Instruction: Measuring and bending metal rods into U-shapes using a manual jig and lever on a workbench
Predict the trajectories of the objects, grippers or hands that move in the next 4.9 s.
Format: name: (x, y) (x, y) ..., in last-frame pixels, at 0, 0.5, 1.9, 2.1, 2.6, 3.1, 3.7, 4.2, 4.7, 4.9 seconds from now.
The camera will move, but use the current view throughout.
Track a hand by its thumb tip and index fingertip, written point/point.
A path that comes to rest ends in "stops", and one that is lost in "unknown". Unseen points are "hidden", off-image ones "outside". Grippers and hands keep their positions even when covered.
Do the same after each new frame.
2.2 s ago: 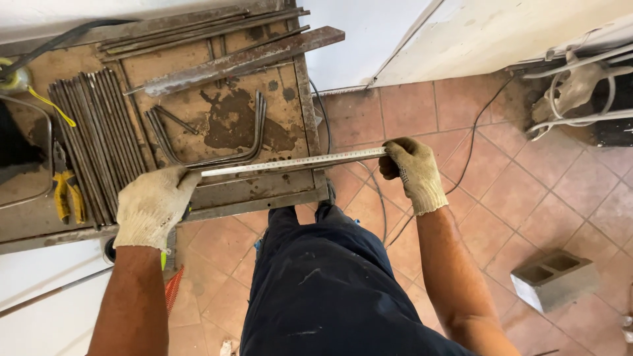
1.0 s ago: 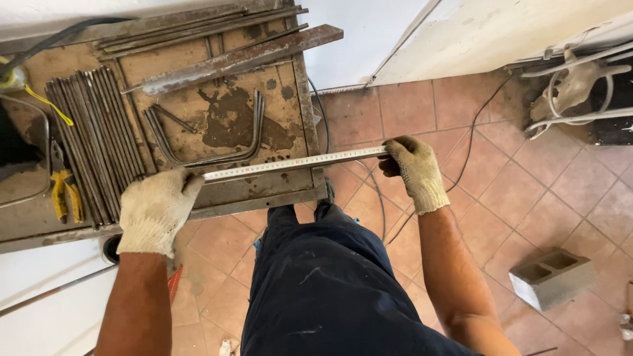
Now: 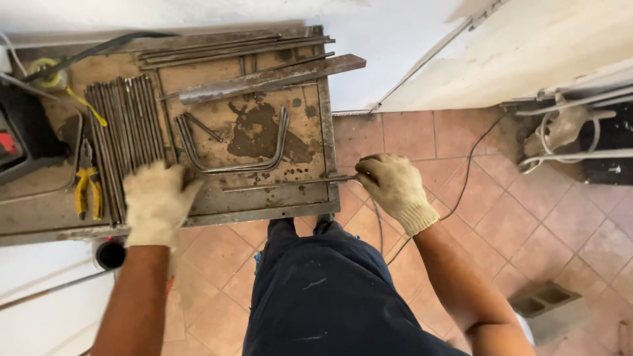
yellow and black tape measure: (250, 187) (171, 191) stops
thin steel rod: (292, 183) (298, 180) (311, 176) (308, 182) (314, 180) (310, 182) (321, 181) (314, 179) stops
rusty square metal lever tube: (272, 79) (272, 79) (284, 80) (329, 147) (345, 173) (340, 180) (360, 174) (360, 181) (454, 196) (467, 195)
left hand: (205, 183)/(190, 174) (332, 181)/(317, 183) (333, 176)/(323, 177) (335, 180)/(325, 180) (330, 184)/(321, 185) (330, 184)/(323, 183) (330, 182)/(323, 182) (330, 183)/(319, 184) stops
right hand: (357, 177)/(359, 168) (351, 179)/(355, 172) (304, 104)/(315, 91) (355, 186)/(353, 150) (355, 218)/(349, 177) (344, 214)/(341, 178) (358, 217)/(359, 181) (370, 223)/(371, 188) (469, 227)/(469, 197) (486, 219)/(486, 194)

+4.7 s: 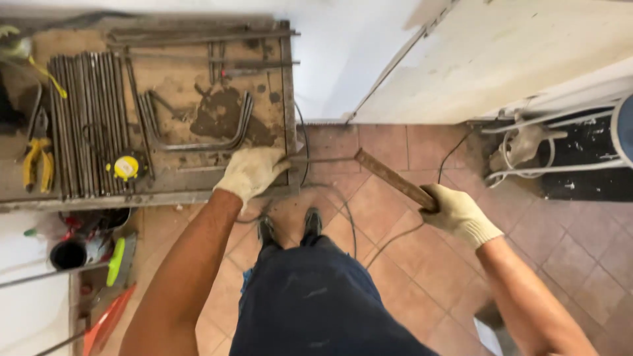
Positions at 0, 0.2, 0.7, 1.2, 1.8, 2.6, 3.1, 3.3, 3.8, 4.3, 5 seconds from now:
thin steel rod: (272, 163) (270, 167) (273, 166) (267, 165) (268, 163) (289, 165) (293, 171) (295, 166) (295, 160) (284, 166) (291, 165)
rusty square metal lever tube: (408, 189) (419, 187) (412, 174) (380, 168) (378, 163) (374, 171) (345, 220) (353, 219) (346, 221) (322, 243) (328, 253)
left hand: (288, 164)/(278, 166) (289, 164)/(275, 169) (289, 165)/(275, 171) (294, 171)/(278, 171) (291, 175)/(278, 169) (284, 175)/(276, 170) (287, 178)/(276, 173) stops
right hand: (420, 217)/(421, 189) (435, 210)/(436, 187) (417, 190)/(416, 171) (380, 183)/(389, 167) (369, 176)/(388, 170) (367, 180)/(387, 172) (346, 220)/(362, 229) (356, 218)/(356, 229) (348, 226)/(345, 243) (322, 233)/(319, 248) (326, 244)/(323, 252)

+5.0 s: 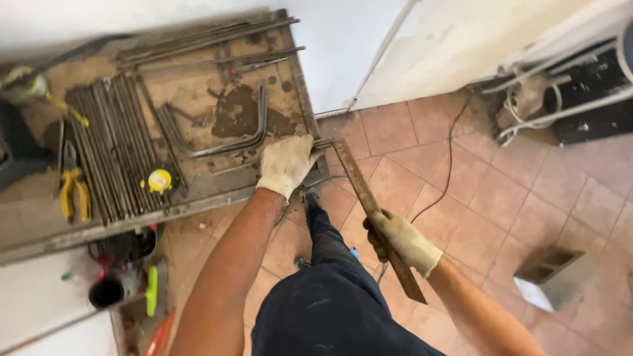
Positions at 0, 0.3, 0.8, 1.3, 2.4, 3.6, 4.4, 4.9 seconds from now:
yellow and black tape measure: (160, 181) (160, 181) (160, 181) (160, 181) (160, 181) (160, 181) (162, 174) (304, 209)
thin steel rod: (318, 145) (332, 142) (334, 143) (334, 157) (317, 137) (308, 152) (314, 150) (314, 150)
rusty square metal lever tube: (378, 220) (409, 272) (406, 158) (267, 72) (257, 76) stops
left hand: (319, 158)/(305, 155) (324, 155)/(308, 153) (316, 145)/(307, 156) (324, 155)/(318, 156) (319, 104)/(328, 108) (286, 149)/(276, 159) (182, 179)/(148, 159) (312, 223)/(314, 168)
right hand: (370, 215)/(367, 225) (403, 270)/(399, 278) (412, 172)/(405, 173) (272, 81)/(265, 62) (337, 161)/(329, 152) (334, 144)/(340, 142) (360, 159)/(361, 145) (309, 198)/(306, 180)

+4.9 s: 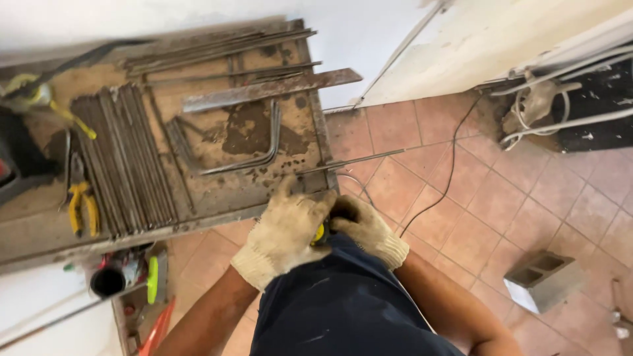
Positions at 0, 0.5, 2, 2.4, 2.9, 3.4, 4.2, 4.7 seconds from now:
yellow and black tape measure: (318, 233) (304, 225) (338, 164) (339, 162) (330, 169) (329, 168) (331, 165) (333, 165)
thin steel rod: (331, 165) (331, 165) (314, 173) (311, 172) (310, 177) (309, 175) (312, 173) (314, 173)
left hand: (328, 253)/(332, 198) (324, 235)/(310, 222) (290, 174)/(282, 181) (288, 168)/(276, 181) (281, 172)/(270, 184) (281, 174)/(270, 184) (285, 170)/(272, 184) (286, 172)/(272, 186)
right hand: (324, 224)/(321, 205) (380, 200)/(374, 190) (398, 147)/(398, 146) (403, 146)/(399, 144) (389, 148)/(386, 149) (389, 149)/(385, 148) (390, 145)/(388, 147) (392, 144)/(390, 146)

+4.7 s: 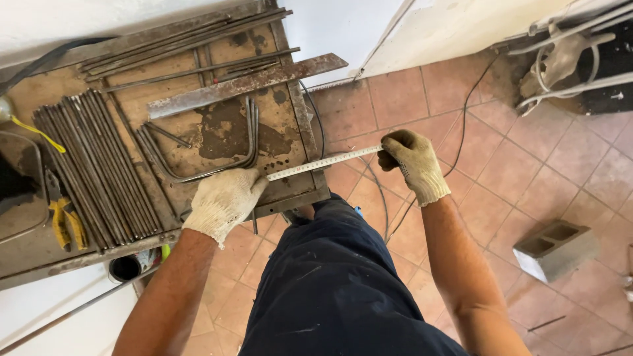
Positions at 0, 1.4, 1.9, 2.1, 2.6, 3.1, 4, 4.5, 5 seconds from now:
yellow and black tape measure: (320, 163) (320, 164) (319, 164) (319, 165) (314, 155) (321, 152) (106, 221) (112, 203) (112, 203)
thin steel rod: (299, 175) (298, 176) (299, 175) (303, 172) (310, 168) (307, 168) (298, 175) stops
left hand: (265, 181)/(253, 195) (264, 182)/(255, 191) (265, 182)/(254, 191) (264, 181)/(255, 191) (265, 181)/(258, 188) (266, 181)/(257, 186) (172, 174)/(154, 170) (267, 178)/(269, 178) (267, 176)/(265, 176)
right hand: (382, 139)/(381, 140) (383, 142)/(380, 141) (382, 143)/(381, 141) (386, 142)/(388, 134) (391, 134)/(400, 124) (314, 194)/(310, 165) (318, 194)/(311, 166) (320, 192)/(312, 164) (288, 117)/(282, 87)

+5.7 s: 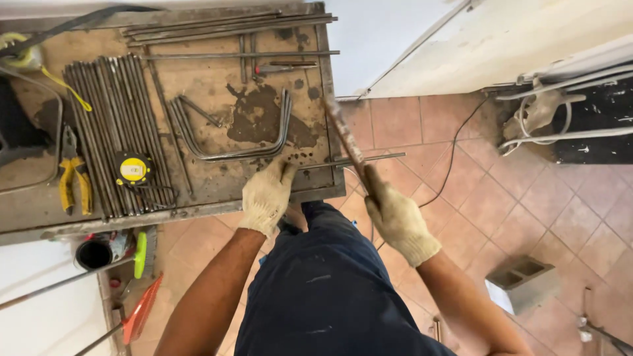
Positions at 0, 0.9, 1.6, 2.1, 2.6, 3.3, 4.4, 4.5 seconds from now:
rusty square metal lever tube: (360, 166) (379, 150) (387, 164) (434, 179) (465, 177) (424, 161) stops
right hand: (366, 202)/(371, 166) (378, 198)/(389, 171) (388, 204)/(402, 166) (432, 202)/(438, 196) (470, 190)/(482, 178) (424, 175)/(433, 159) stops

